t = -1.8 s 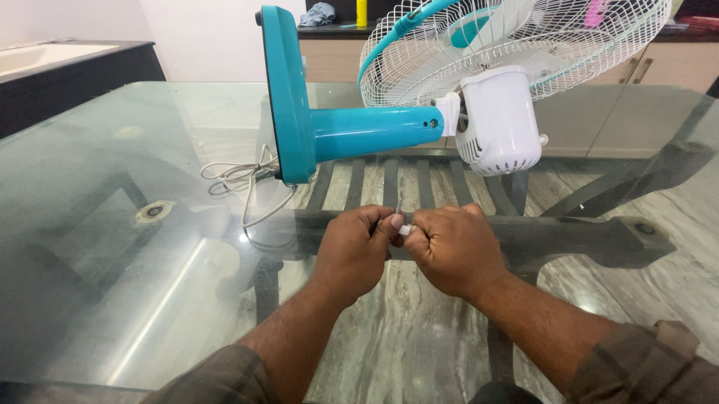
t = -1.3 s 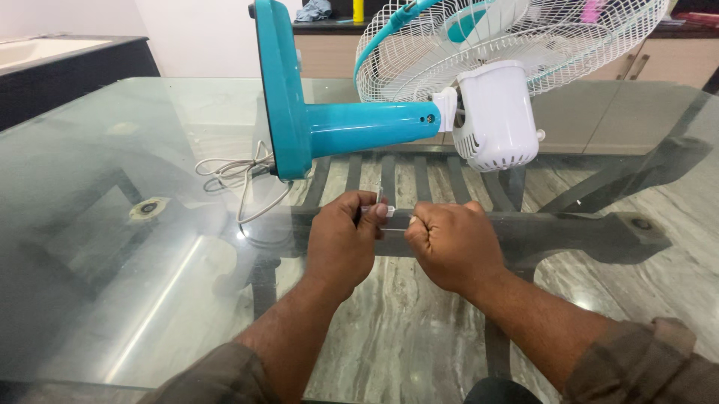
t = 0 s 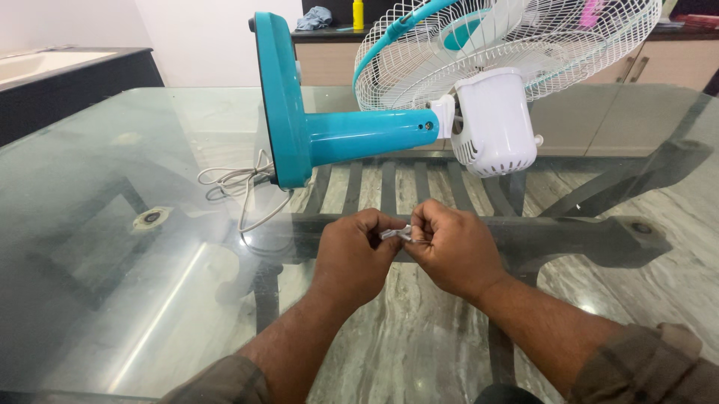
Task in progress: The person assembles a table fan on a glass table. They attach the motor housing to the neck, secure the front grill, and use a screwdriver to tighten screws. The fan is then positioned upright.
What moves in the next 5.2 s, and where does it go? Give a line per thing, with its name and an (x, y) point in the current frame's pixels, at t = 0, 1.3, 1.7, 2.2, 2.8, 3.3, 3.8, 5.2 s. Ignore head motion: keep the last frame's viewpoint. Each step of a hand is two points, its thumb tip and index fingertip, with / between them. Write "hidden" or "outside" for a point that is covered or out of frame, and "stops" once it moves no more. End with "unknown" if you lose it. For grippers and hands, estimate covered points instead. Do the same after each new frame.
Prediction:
white wing knob bolt: (397, 233) (400, 218) (405, 217) (400, 219) (399, 219) (401, 227) (404, 231) (397, 229)
left hand: (401, 240)/(400, 227) (399, 221)/(390, 220) (398, 224)/(397, 216) (388, 221)/(391, 220) (390, 224)/(387, 221) (389, 227)/(385, 230) (394, 233)/(386, 237) (385, 219)/(388, 217)
right hand: (407, 229)/(420, 229) (402, 234)/(402, 214) (405, 227)/(413, 212) (408, 228)/(412, 215) (407, 227)/(409, 217) (399, 239)/(405, 219) (398, 236)/(403, 224) (406, 245)/(391, 213)

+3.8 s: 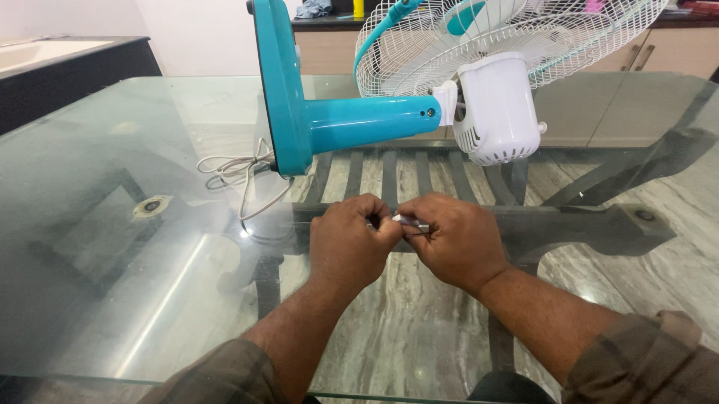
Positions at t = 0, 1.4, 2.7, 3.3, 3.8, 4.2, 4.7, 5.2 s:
left hand: (392, 222)/(385, 226) (383, 208)/(386, 206) (392, 218)/(387, 214) (387, 215)/(388, 214) (384, 214)/(386, 211) (391, 219)/(387, 217) stops
right hand: (397, 225)/(402, 213) (405, 233)/(390, 201) (401, 217)/(407, 204) (405, 211)/(408, 200) (398, 217)/(408, 200) (396, 217)/(410, 198) (396, 221)/(405, 207) (399, 220)/(408, 205)

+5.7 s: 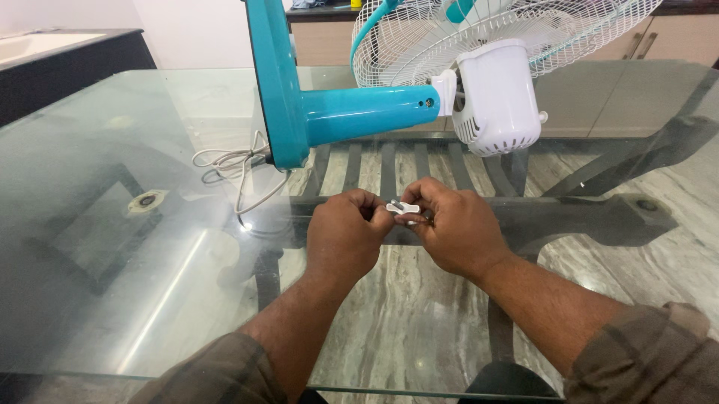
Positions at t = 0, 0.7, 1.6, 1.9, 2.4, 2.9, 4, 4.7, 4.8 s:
teal and white table fan: (415, 104) (415, 104) (415, 104) (415, 104) (415, 104) (415, 104) (415, 104) (409, 113) (404, 116)
white wing knob bolt: (402, 208) (404, 203) (400, 208) (402, 211) (402, 210) (401, 206) (405, 204) (425, 179) (455, 157)
yellow screwdriver: (419, 222) (422, 217) (421, 222) (418, 228) (417, 225) (420, 224) (422, 227) (438, 207) hidden
left hand: (386, 211)/(382, 214) (393, 210)/(390, 208) (387, 210)/(392, 209) (387, 209)/(387, 215) (387, 200)/(381, 219) (366, 196)/(345, 182) (315, 152)/(274, 135) (297, 161)/(272, 151) (286, 161)/(264, 153)
right hand: (400, 220)/(410, 204) (399, 211)/(408, 198) (405, 214)/(406, 203) (401, 227)/(404, 204) (398, 217)/(405, 204) (397, 212)/(410, 205) (408, 216)/(408, 201) (427, 189)/(434, 175) (451, 171)/(465, 160)

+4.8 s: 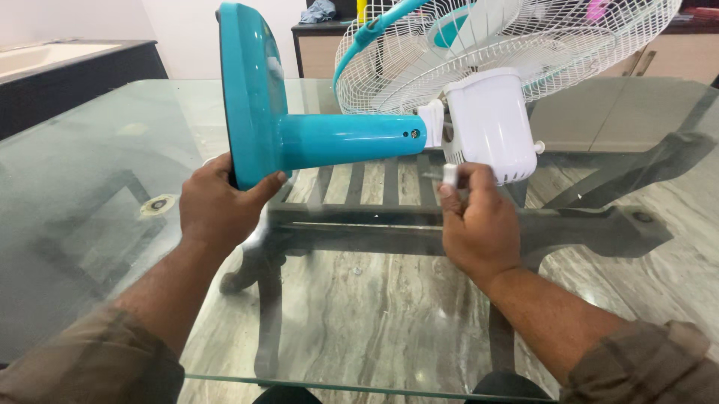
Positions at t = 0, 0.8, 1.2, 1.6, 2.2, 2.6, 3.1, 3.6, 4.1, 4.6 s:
white wing knob bolt: (449, 175) (543, 164) (543, 167) (510, 164) (436, 137) (415, 127) stops
yellow screwdriver: hidden hidden hidden hidden (461, 137) (435, 125) (441, 183) (442, 159) (443, 160) (433, 158)
left hand: (281, 178)/(260, 169) (283, 179)/(251, 174) (291, 178)/(250, 172) (293, 181)/(247, 167) (298, 198)/(221, 145) (296, 204)/(236, 145) stops
right hand: (446, 189)/(461, 177) (533, 169)/(547, 172) (532, 170)/(548, 173) (499, 167)/(520, 165) (429, 145)/(441, 142) (412, 139)/(421, 129) (398, 134)/(423, 125) (413, 170)/(426, 154) (416, 176)/(424, 153) (420, 169)/(422, 113)

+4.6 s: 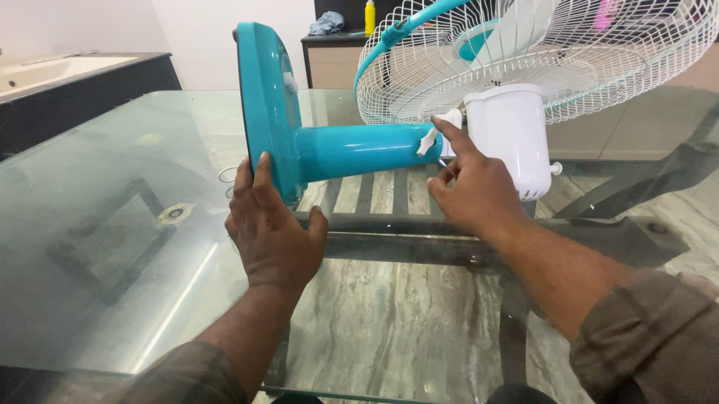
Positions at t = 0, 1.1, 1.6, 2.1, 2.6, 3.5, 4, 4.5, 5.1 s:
yellow screwdriver: (449, 168) (429, 226) (388, 230) (370, 233) (360, 232) (362, 235) (357, 244) stops
left hand: (313, 213)/(261, 154) (348, 222)/(326, 174) (379, 250)/(375, 240) (361, 248)/(363, 233) (356, 245)/(357, 228) (358, 242)/(355, 229) (332, 225)/(292, 158) (294, 190)/(234, 166) (300, 186)/(262, 180)
right hand: (437, 179)/(440, 124) (438, 170)/(413, 168) (397, 202)/(393, 191) (438, 197)/(425, 133) (408, 183)/(420, 128) (422, 178)/(431, 131) (411, 197)/(419, 138) (425, 163)/(425, 132) (434, 142)/(438, 141)

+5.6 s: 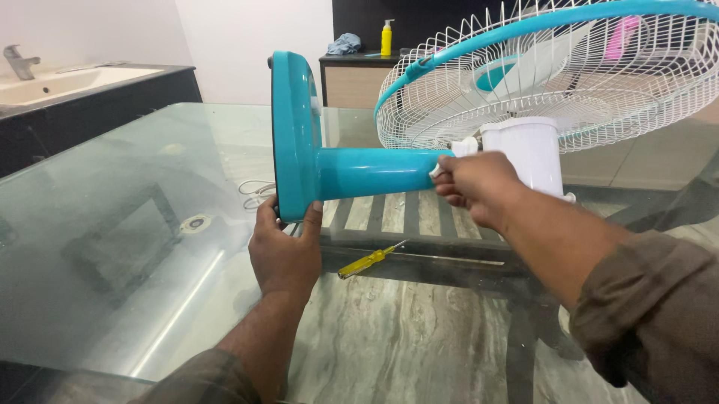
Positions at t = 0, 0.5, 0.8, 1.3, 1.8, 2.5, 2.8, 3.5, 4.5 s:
right hand: (444, 162)/(441, 172) (434, 172)/(463, 155) (441, 164)/(442, 174) (433, 176)/(448, 153) (451, 172)/(452, 174) (436, 165)/(458, 186) (446, 168)/(433, 177) (429, 178)/(461, 171) (430, 172)/(463, 165)

